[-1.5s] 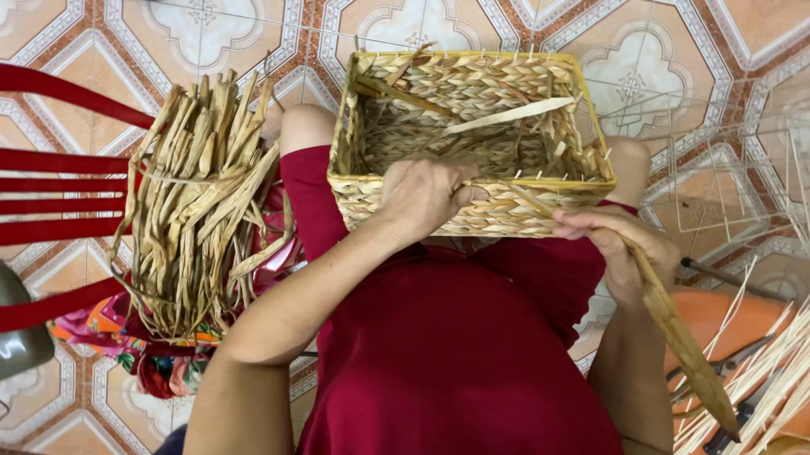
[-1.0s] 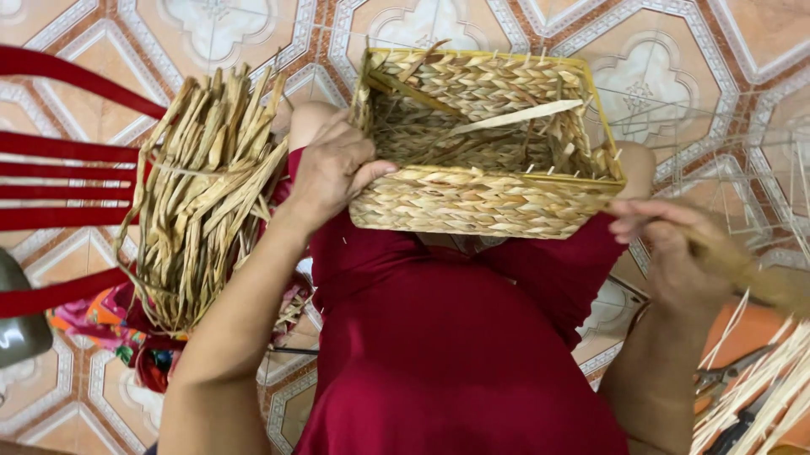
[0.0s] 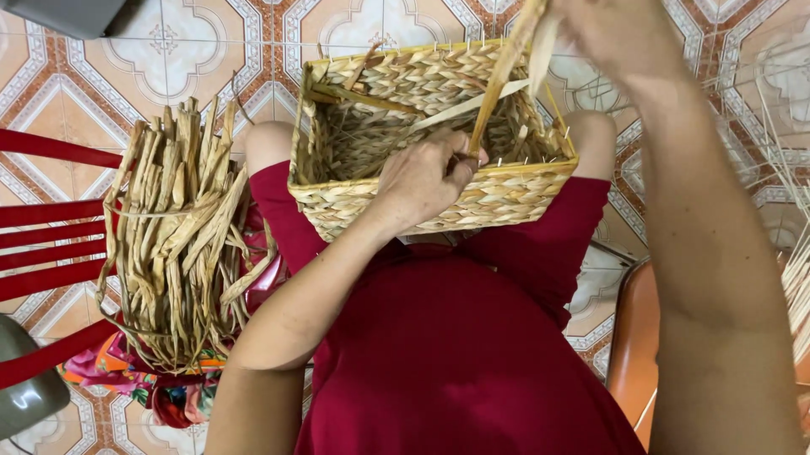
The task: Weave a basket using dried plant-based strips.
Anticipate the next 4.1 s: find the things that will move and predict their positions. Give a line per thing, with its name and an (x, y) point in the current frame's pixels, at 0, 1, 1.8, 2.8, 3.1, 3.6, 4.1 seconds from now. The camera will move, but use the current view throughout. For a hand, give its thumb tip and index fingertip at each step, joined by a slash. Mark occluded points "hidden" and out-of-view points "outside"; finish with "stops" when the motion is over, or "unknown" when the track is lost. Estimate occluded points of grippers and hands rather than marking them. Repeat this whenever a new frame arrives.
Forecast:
long flat tan dried plant strip: (526, 65) (494, 73) (487, 109) (648, 245) (620, 289) (503, 39) (532, 64)
left hand: (476, 166)/(474, 167) (473, 185)/(465, 165) (475, 169)/(461, 178) (468, 172)/(462, 171) (482, 190)/(479, 168) (480, 171)/(467, 174) (481, 178)/(472, 167)

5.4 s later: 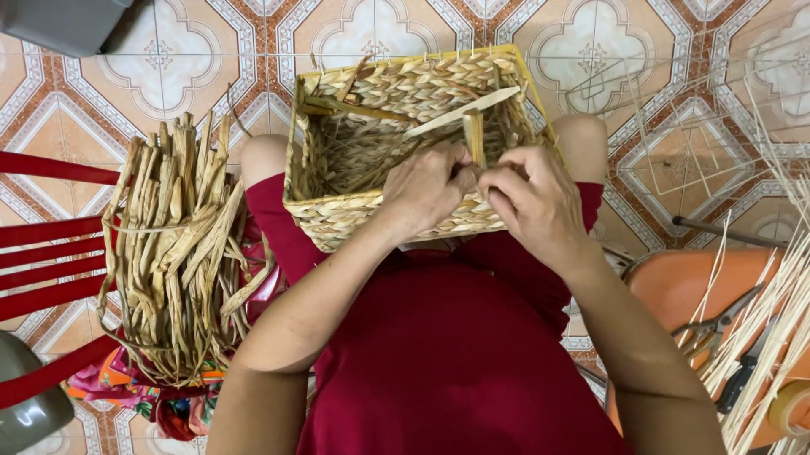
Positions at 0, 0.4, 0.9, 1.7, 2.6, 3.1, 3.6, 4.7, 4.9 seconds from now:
long flat tan dried plant strip: (473, 133) (545, 275) (631, 240) (466, 61) (507, 97) (489, 120) (486, 155) (578, 260) (548, 85)
left hand: (469, 171)/(465, 176) (473, 173)/(465, 176) (473, 179)/(472, 171) (471, 162)/(469, 171) (490, 188)/(475, 166) (477, 189)/(477, 170) (482, 169)/(472, 174) (498, 168)/(492, 170) (484, 178)/(487, 174)
right hand: (485, 193)/(487, 183) (580, 276)/(564, 257) (536, 211)/(528, 203) (470, 45)/(461, 7) (509, 79)/(499, 97) (502, 118)/(502, 131) (513, 214)/(520, 206) (521, 212)/(516, 205) (528, 98)/(532, 73)

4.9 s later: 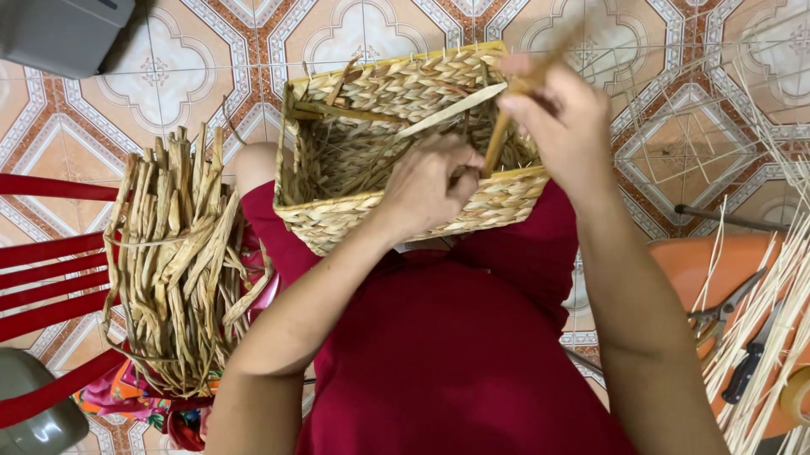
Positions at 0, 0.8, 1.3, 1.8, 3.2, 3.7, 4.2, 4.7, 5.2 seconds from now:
long flat tan dried plant strip: (529, 82) (512, 89) (489, 115) (480, 126) (498, 148) (531, 93) (510, 108) (498, 115) (491, 120)
left hand: (473, 178)/(476, 174) (476, 193)/(473, 172) (477, 192)/(466, 166) (488, 178)/(476, 173) (486, 189)/(482, 177) (491, 174)/(486, 170) (499, 190)/(488, 170) stops
right hand: (510, 96)/(512, 72) (514, 66)/(499, 83) (489, 99)/(480, 114) (509, 139)/(509, 136) (493, 145)/(498, 127) (536, 75)/(532, 70) (513, 94)/(506, 107) (503, 104)/(495, 116) (500, 113)/(489, 125)

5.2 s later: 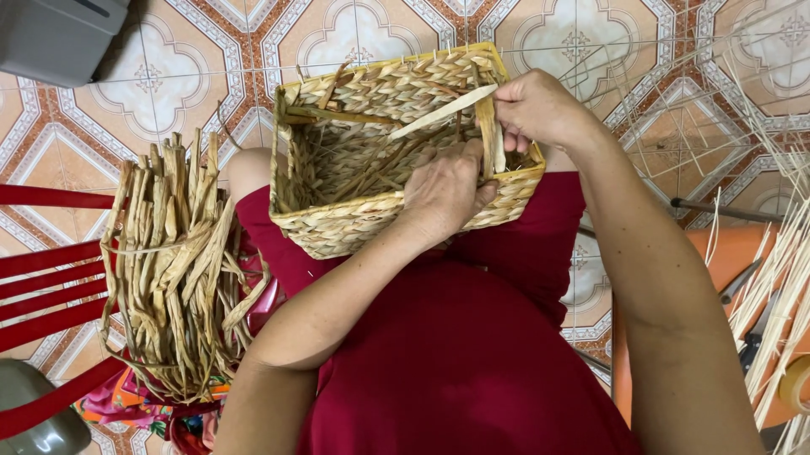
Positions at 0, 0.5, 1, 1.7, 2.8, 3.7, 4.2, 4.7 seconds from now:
long flat tan dried plant strip: (486, 116) (489, 119) (494, 132) (493, 138) (578, 204) (497, 81) (509, 112) (498, 123)
left hand: (492, 190)/(478, 165) (493, 191)/(478, 161) (490, 189)/(477, 165) (488, 179)/(483, 178) (496, 162)/(483, 167) (491, 183)/(478, 174) (499, 187)/(492, 169) (490, 186)/(482, 164)
right hand: (494, 109)/(484, 122) (490, 141)/(477, 129) (492, 172)/(484, 153) (502, 156)/(502, 153) (542, 197)/(536, 193) (510, 77)/(488, 75) (507, 97)/(501, 106) (500, 114)/(489, 121)

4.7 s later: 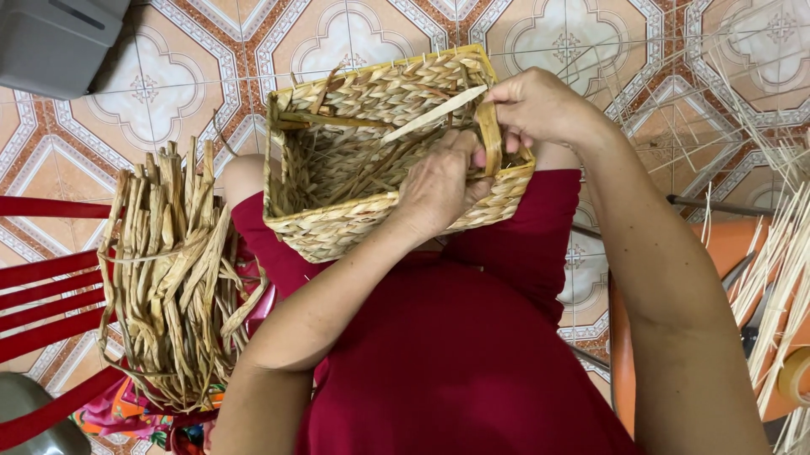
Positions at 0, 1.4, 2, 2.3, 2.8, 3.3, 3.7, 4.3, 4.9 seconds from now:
long flat tan dried plant strip: (487, 124) (506, 192) (571, 126) (554, 125) (543, 128) (514, 123) (510, 127) (493, 133) (496, 154)
left hand: (482, 186)/(472, 164) (493, 164)/(476, 163) (475, 183)/(475, 160) (390, 209)/(356, 206) (484, 212)/(468, 181) (494, 171)/(492, 171) (497, 191)/(488, 181) (492, 192)/(480, 165) (490, 179)/(486, 175)
right hand: (489, 115)/(478, 122) (515, 213)/(509, 206) (558, 131)/(544, 130) (551, 124)/(530, 128) (532, 131)/(523, 125) (519, 105)/(521, 96) (524, 112)/(512, 105) (498, 125)/(491, 125) (528, 161)/(527, 136)

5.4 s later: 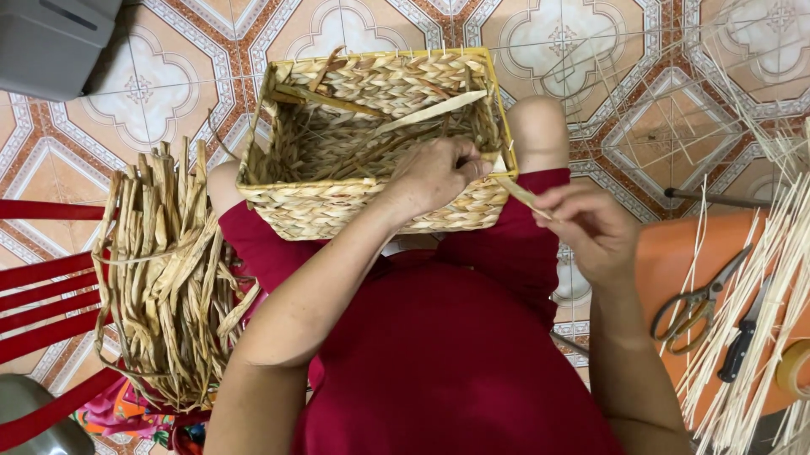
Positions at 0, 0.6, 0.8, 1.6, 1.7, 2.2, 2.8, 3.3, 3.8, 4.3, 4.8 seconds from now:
long flat tan dried plant strip: (523, 196) (536, 216) (518, 130) (512, 141) (511, 143) (508, 157) (518, 189) (520, 126) (523, 150) (509, 157) (505, 155)
left hand: (493, 169)/(479, 171) (489, 187)/(490, 170) (489, 184)/(487, 172) (492, 192)/(486, 175) (490, 192)/(482, 174) (497, 187)/(487, 171) (503, 170)/(485, 162) (517, 177)/(505, 170) (497, 194)/(491, 177) (490, 190)/(486, 163) (501, 176)/(486, 170)
right hand: (542, 220)/(547, 207) (527, 210)/(527, 201) (525, 115)/(535, 93) (522, 124)/(511, 119) (520, 130)/(508, 125) (515, 155)/(496, 154) (538, 200)/(546, 198) (555, 101)/(547, 87) (539, 129)/(533, 122) (502, 147)/(497, 153) (517, 167)/(502, 154)

